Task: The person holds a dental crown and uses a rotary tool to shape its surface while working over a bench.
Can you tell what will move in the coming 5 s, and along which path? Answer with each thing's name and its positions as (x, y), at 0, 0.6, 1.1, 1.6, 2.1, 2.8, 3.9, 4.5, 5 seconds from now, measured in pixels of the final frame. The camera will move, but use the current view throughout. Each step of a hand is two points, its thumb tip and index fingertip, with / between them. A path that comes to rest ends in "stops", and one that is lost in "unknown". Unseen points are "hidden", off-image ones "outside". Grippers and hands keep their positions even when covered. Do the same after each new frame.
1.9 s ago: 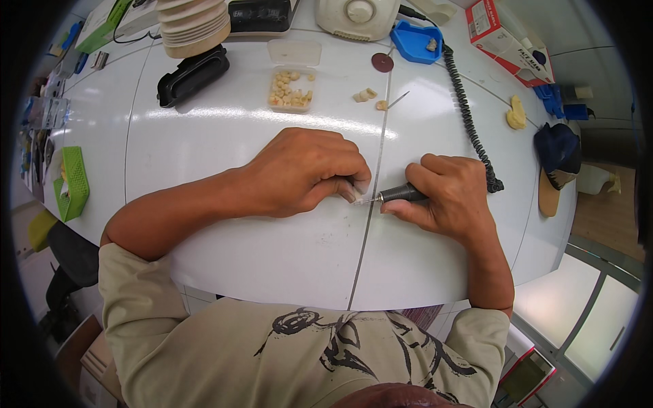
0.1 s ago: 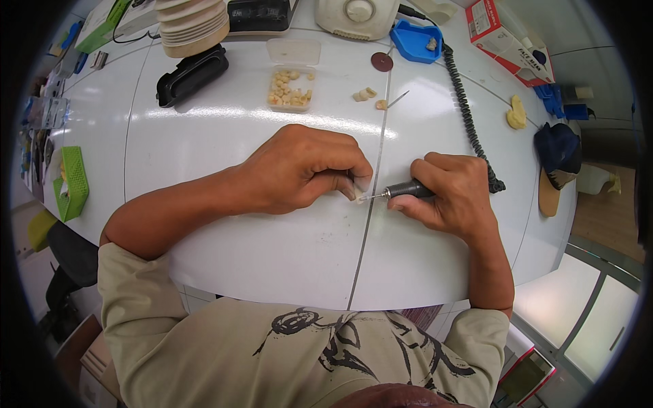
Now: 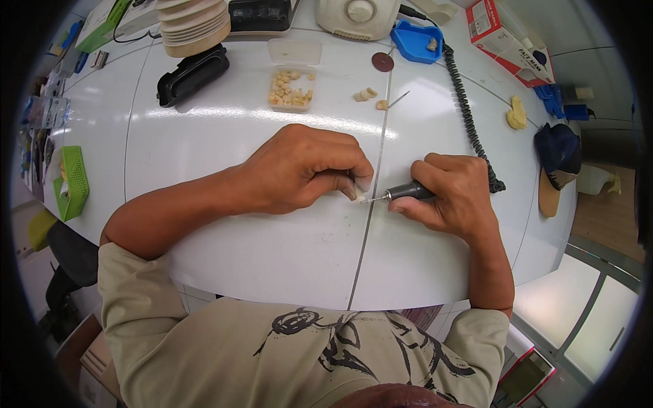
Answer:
small ivory dental crown: (360, 196) (360, 197) (362, 174) (361, 155) stops
black rotary handpiece with coiled cord: (411, 191) (408, 191) (410, 191) (413, 182) (411, 170) stops
left hand: (342, 187)/(359, 182) (343, 190)/(358, 182) (345, 180)/(346, 171) (353, 167)/(366, 152) (358, 177)/(357, 147) (362, 178)/(356, 147) (361, 175)/(357, 147) stops
right hand: (388, 207)/(431, 188) (385, 208)/(430, 190) (387, 207)/(429, 187) (389, 198)/(427, 181) (387, 179)/(425, 177) (387, 173)/(428, 177) stops

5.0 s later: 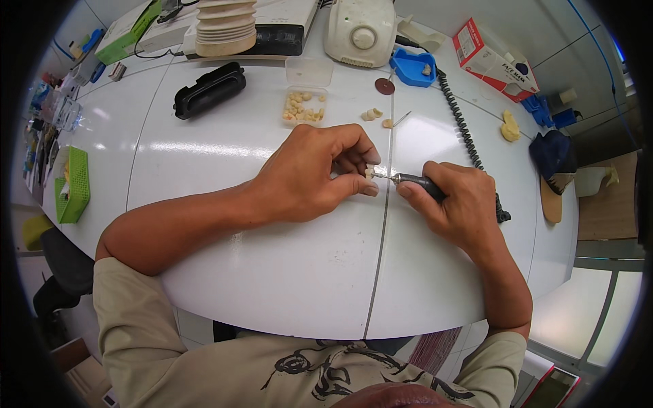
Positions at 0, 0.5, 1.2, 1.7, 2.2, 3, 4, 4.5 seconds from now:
right hand: (398, 190)/(434, 195) (397, 188)/(431, 190) (396, 189)/(431, 192) (395, 189)/(432, 191) (396, 189)/(432, 191) (396, 190)/(432, 192) (395, 191)/(431, 192) (400, 192)/(434, 179)

